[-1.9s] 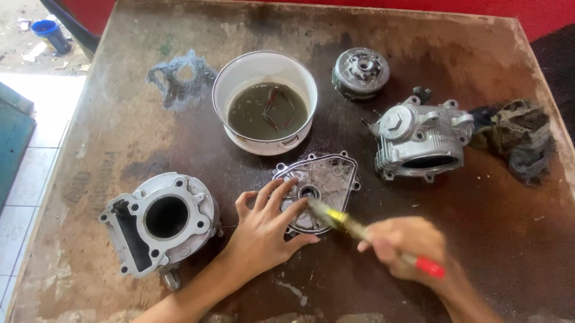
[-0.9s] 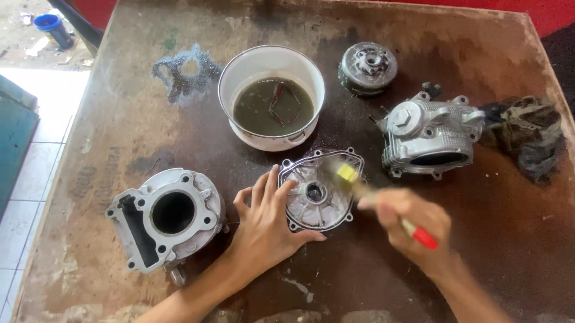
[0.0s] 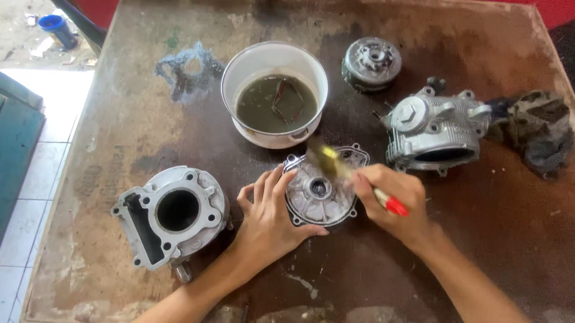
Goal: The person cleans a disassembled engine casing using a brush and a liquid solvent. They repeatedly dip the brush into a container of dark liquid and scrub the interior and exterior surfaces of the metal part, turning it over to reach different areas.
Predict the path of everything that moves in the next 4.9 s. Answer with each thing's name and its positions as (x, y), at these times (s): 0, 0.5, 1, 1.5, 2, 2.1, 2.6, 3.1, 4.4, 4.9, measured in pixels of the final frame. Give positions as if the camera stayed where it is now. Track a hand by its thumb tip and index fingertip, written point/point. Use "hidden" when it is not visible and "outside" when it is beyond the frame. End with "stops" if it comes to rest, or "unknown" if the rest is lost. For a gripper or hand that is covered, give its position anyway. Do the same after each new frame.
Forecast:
paintbrush with red-tipped handle: (352, 179) (372, 211) (378, 212) (398, 187) (401, 190) (393, 195) (400, 183) (371, 222) (379, 183) (358, 220)
left hand: (324, 237)/(288, 171) (323, 234)/(292, 173) (323, 234)/(305, 183) (322, 234)/(313, 191) (323, 234)/(312, 191) (323, 233)/(311, 192) (324, 232)/(300, 179) (324, 233)/(300, 177) (325, 232)/(296, 175) (324, 232)/(293, 173)
right hand: (355, 183)/(352, 189) (379, 204)/(373, 215) (390, 195)/(387, 204) (413, 175)/(410, 190) (400, 193)/(397, 212) (409, 178)/(406, 198) (409, 179)/(410, 203) (381, 216)/(381, 228) (383, 188)/(379, 197) (361, 221)/(365, 227)

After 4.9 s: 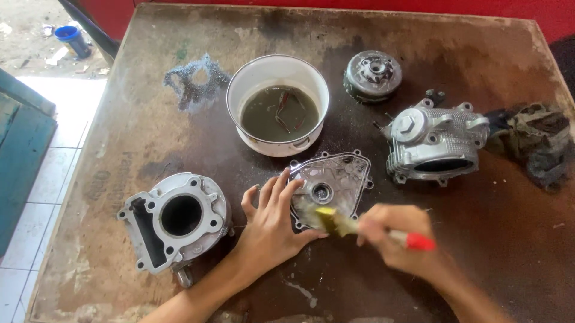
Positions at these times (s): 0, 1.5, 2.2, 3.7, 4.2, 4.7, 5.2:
paintbrush with red-tipped handle: (357, 228) (371, 216) (393, 197) (394, 184) (339, 210) (349, 182) (373, 189)
left hand: (324, 239)/(294, 180) (323, 239)/(282, 171) (323, 240)/(293, 174) (323, 239)/(316, 200) (324, 240)/(299, 197) (325, 239)/(289, 187) (325, 238)/(292, 184)
right hand: (360, 229)/(363, 234) (374, 212)/(373, 219) (397, 195)/(395, 209) (393, 202)/(390, 205) (347, 213)/(345, 214) (359, 187)/(358, 189) (367, 205)/(367, 207)

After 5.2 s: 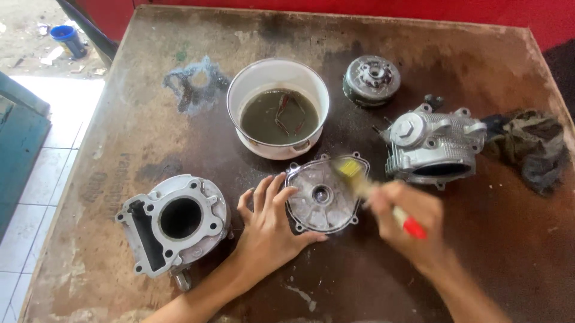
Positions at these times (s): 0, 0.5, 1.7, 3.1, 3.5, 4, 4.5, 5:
silver engine casing cover: (326, 193) (322, 193) (323, 191) (319, 191) (322, 192) (321, 195) (318, 197) (316, 201)
paintbrush with red-tipped handle: (370, 190) (369, 222) (374, 242) (398, 206) (363, 228) (375, 197) (366, 223) (278, 89)
left hand: (322, 239)/(289, 185) (328, 243)/(312, 199) (282, 180)/(320, 175) (268, 182)/(322, 179) (271, 181)/(322, 182) (273, 183)/(325, 185) (271, 186)/(322, 187) (271, 183)/(318, 181)
right hand: (365, 206)/(364, 208) (373, 214)/(371, 222) (400, 246)/(396, 249) (394, 219)/(402, 215) (390, 220)/(384, 229) (380, 221)/(383, 236) (381, 211)/(376, 222) (264, 65)/(278, 85)

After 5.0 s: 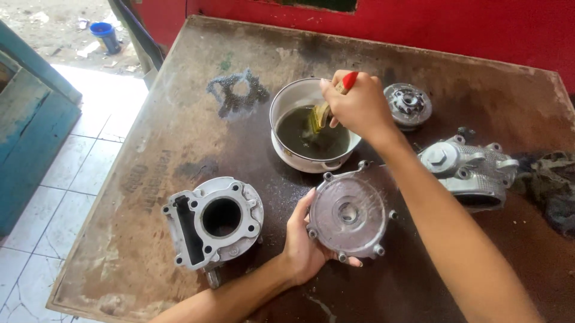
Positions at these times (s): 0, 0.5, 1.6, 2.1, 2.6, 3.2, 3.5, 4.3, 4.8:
silver engine casing cover: (352, 211) (346, 204) (348, 201) (348, 201) (346, 200) (345, 200) (345, 200) (351, 204) (351, 205)
paintbrush with red-tipped handle: (329, 105) (404, 116) (403, 254) (422, 240) (431, 218) (417, 222) (421, 221) (425, 229) (401, 239)
left hand: (312, 189)/(354, 193) (303, 188)/(351, 192) (304, 188)/(350, 190) (304, 188)/(349, 192) (303, 187)/(348, 192) (301, 185)/(344, 187) (300, 186)/(342, 187) (305, 190)/(350, 193) (307, 191)/(350, 195)
right hand: (320, 83)/(329, 102) (429, 90)/(417, 109) (426, 244)/(423, 256) (436, 233)/(433, 242) (448, 225)/(440, 240) (431, 226)/(428, 229) (435, 224)/(431, 231) (441, 228)/(437, 242) (423, 241)/(413, 244)

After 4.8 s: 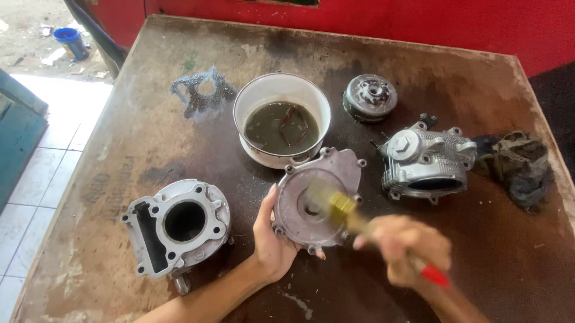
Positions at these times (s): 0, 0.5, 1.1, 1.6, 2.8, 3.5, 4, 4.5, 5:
silver engine casing cover: (317, 199) (319, 200) (318, 200) (321, 206) (318, 199) (315, 194) (312, 193) (312, 191) (320, 181)
paintbrush with red-tipped handle: (367, 228) (393, 207) (379, 210) (343, 243) (382, 208) (362, 220) (385, 209) (374, 224) (382, 207)
left hand: (271, 189)/(316, 188) (273, 190)/(318, 189) (272, 191)/(317, 190) (276, 192)/(320, 192) (276, 189)/(311, 184) (273, 185)/(308, 181) (266, 186)/(302, 178) (266, 185)/(306, 178) (277, 170)/(310, 164)
right hand: (386, 228)/(378, 232) (395, 223)/(395, 224) (390, 224)/(388, 224) (368, 242)/(371, 244) (398, 216)/(392, 217) (379, 222)/(376, 220) (399, 217)/(401, 222) (395, 220)/(394, 224) (402, 210)/(399, 211)

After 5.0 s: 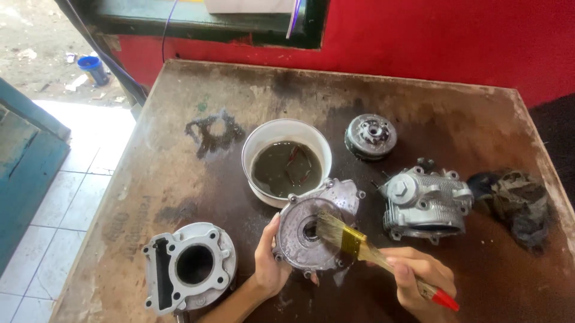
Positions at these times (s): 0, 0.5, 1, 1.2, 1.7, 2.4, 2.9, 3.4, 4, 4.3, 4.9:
silver engine casing cover: (317, 228) (320, 219) (320, 220) (316, 219) (314, 224) (310, 223) (311, 222) (311, 220) (309, 222) stops
paintbrush with red-tipped handle: (377, 257) (382, 247) (384, 235) (385, 229) (370, 251) (395, 232) (366, 274) (381, 242) (386, 237) (388, 238) (392, 233)
left hand: (276, 217)/(309, 209) (278, 205)/(306, 199) (280, 209)/(312, 202) (276, 210)/(312, 207) (270, 218)/(300, 209) (267, 218)/(295, 209) (269, 220)/(294, 207) (272, 221)/(301, 209) (273, 224)/(299, 214) stops
right hand: (396, 263)/(395, 261) (407, 245)/(401, 240) (403, 257)/(400, 241) (398, 252)/(394, 242) (385, 257)/(377, 255) (413, 252)/(416, 249) (396, 267)/(396, 277) (398, 257)/(395, 265) (399, 253)/(395, 252) (395, 258)/(398, 255) (408, 249)/(406, 245)

